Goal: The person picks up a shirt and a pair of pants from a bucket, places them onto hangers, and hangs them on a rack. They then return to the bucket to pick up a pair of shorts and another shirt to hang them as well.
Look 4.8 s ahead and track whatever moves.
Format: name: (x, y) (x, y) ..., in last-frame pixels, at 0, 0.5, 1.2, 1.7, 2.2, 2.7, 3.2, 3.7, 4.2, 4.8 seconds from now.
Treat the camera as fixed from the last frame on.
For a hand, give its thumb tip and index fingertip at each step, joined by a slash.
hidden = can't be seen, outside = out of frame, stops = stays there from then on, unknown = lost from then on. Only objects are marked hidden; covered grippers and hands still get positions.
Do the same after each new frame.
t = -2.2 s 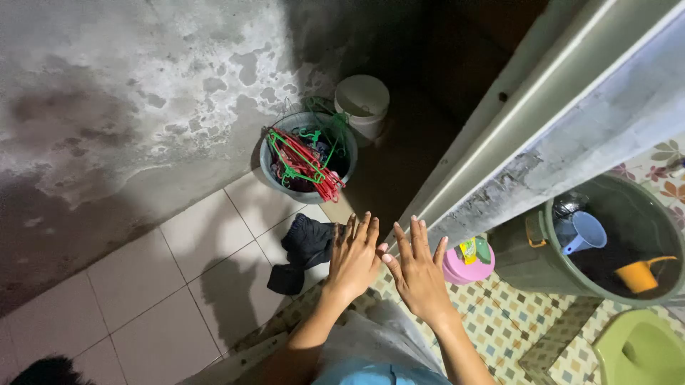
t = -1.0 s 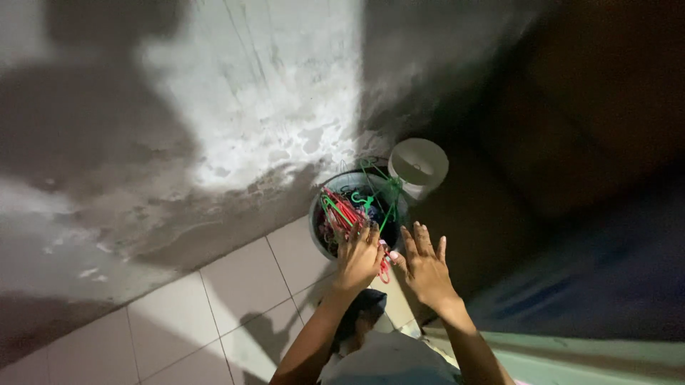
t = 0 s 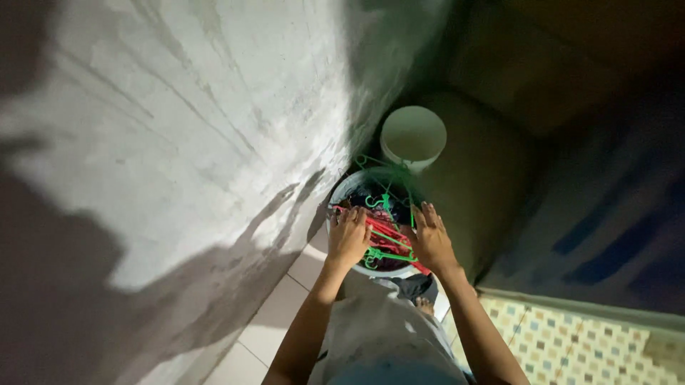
green plastic hanger: (387, 248) (387, 248) (387, 248) (384, 226) (404, 211) (403, 208) (405, 189) (409, 184) stops
bunch of red hangers: (385, 233) (385, 233) (385, 233) (394, 235) (404, 241) (411, 242) (417, 202) (414, 195) (413, 193) (416, 189)
left hand: (369, 226)/(363, 212) (368, 218)/(368, 208) (366, 216)/(368, 221) (362, 203)/(365, 207) (375, 205)/(377, 209) (379, 235)/(387, 212) (380, 206)/(388, 195) (383, 213)/(390, 201) (382, 217)/(388, 207) (380, 246)/(370, 236)
right hand: (404, 228)/(415, 206) (403, 228)/(408, 218) (387, 230)/(384, 231) (404, 210)/(388, 208) (428, 218)/(427, 216) (411, 242)/(405, 236) (422, 214)/(422, 213) (434, 237)/(434, 235) (395, 250)/(405, 243) (371, 270)/(371, 268)

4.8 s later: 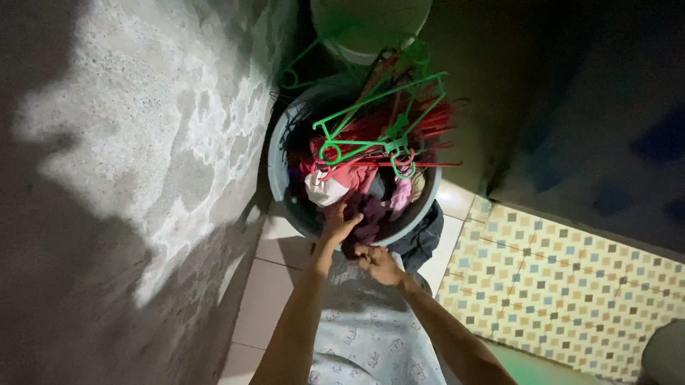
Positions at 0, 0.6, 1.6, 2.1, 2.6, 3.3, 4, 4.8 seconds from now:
navy shirt with grey sleeves: (379, 187) (379, 187) (383, 203) (372, 272) (469, 356) (442, 228) (369, 266) (380, 285)
dark maroon garment: (366, 222) (347, 224) (322, 218) (265, 277) (265, 277) (265, 277) (265, 277) hidden
left hand: (363, 215)/(345, 200) (320, 215)/(327, 206) (307, 206)/(291, 193) (335, 249)/(335, 222) (389, 271)/(371, 227) (388, 200)/(393, 195) (350, 249)/(353, 243) (320, 285)/(314, 264)
right hand: (359, 262)/(360, 257) (380, 232)/(375, 223) (365, 206)/(366, 197) (393, 284)/(384, 272) (593, 382)/(556, 341) outside (412, 271)/(394, 251) (462, 234)/(455, 225)

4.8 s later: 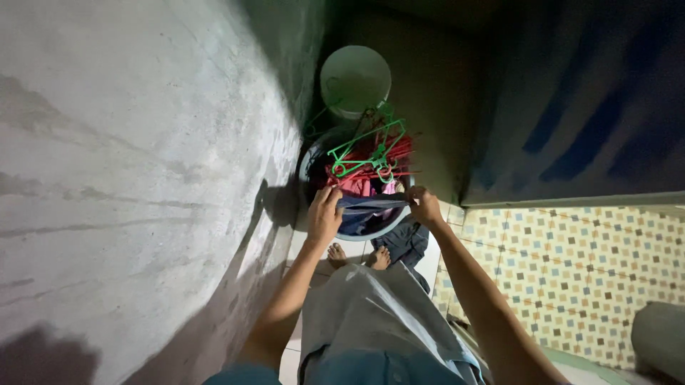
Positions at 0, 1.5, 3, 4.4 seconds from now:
navy shirt with grey sleeves: (367, 212) (384, 206) (349, 199) (369, 196)
green plastic hanger: (367, 153) (367, 153) (370, 151) (490, 113)
left hand: (341, 207)/(339, 195) (335, 199)/(329, 189) (329, 209)/(326, 209) (396, 134)/(385, 135)
right hand: (410, 200)/(406, 195) (484, 180)/(475, 171) (378, 186)/(384, 177) (563, 167)/(544, 166)

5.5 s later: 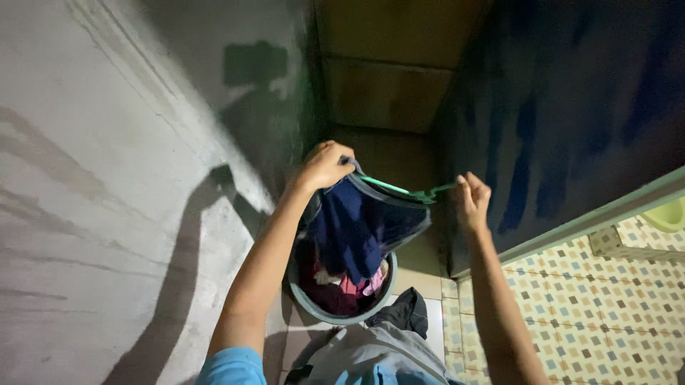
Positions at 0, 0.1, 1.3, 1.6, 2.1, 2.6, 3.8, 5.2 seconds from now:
navy shirt with grey sleeves: (356, 227) (362, 230) (392, 227) (389, 228) (383, 226) (415, 231) (525, 303) outside
green plastic hanger: (407, 191) (407, 191) (403, 157) (411, 158) (415, 157) (443, 166) (637, 265) outside
left hand: (353, 166)/(352, 158) (354, 172)/(353, 164) (342, 165)/(339, 161) (348, 159)/(346, 153) (345, 157)/(349, 147) (380, 159)/(379, 154) (513, 228)/(520, 222) outside
right hand: (460, 178)/(465, 194) (456, 172)/(462, 189) (464, 180)/(464, 164) (474, 203)/(471, 211) (460, 193)/(461, 188) (495, 197)/(495, 191) (659, 308)/(666, 295) outside

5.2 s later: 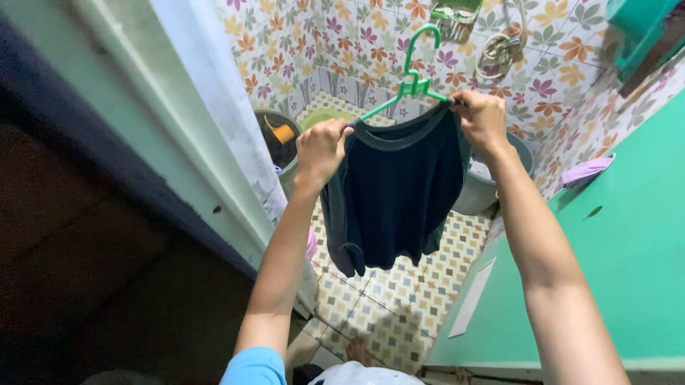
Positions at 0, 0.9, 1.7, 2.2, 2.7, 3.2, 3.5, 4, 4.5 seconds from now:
navy shirt with grey sleeves: (394, 192) (435, 72) (509, 4) outside outside outside outside outside outside
green plastic hanger: (413, 90) outside outside outside outside outside outside outside outside
left hand: (352, 130)/(348, 127) (406, 29)/(400, 28) outside outside outside outside outside outside outside
right hand: (456, 108)/(455, 99) (484, 22)/(484, 17) outside outside outside outside outside outside outside

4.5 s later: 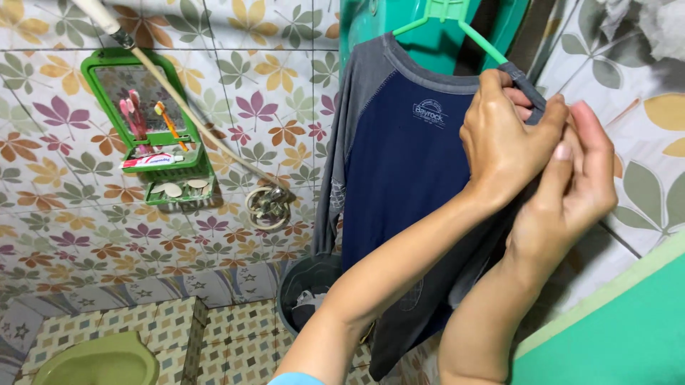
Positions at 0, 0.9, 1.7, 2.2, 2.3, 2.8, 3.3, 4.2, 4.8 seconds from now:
navy shirt with grey sleeves: (412, 187) (389, 179) (396, 198) (406, 248) (406, 248) hidden hidden hidden hidden
green plastic hanger: (446, 13) (438, 21) (434, 49) (426, 91) (426, 91) hidden hidden hidden hidden
left hand: (563, 96)/(512, 85) (538, 102)/(499, 73) (486, 146)/(469, 138) (325, 198)/(317, 200) (294, 221)/(288, 226) (87, 371)/(78, 383) outside unknown
right hand: (565, 133)/(580, 101) (496, 52)/(480, 38) (490, 81)/(484, 60) (344, 214)/(348, 192) (315, 236)/(316, 215) (99, 357)/(89, 344) outside unknown

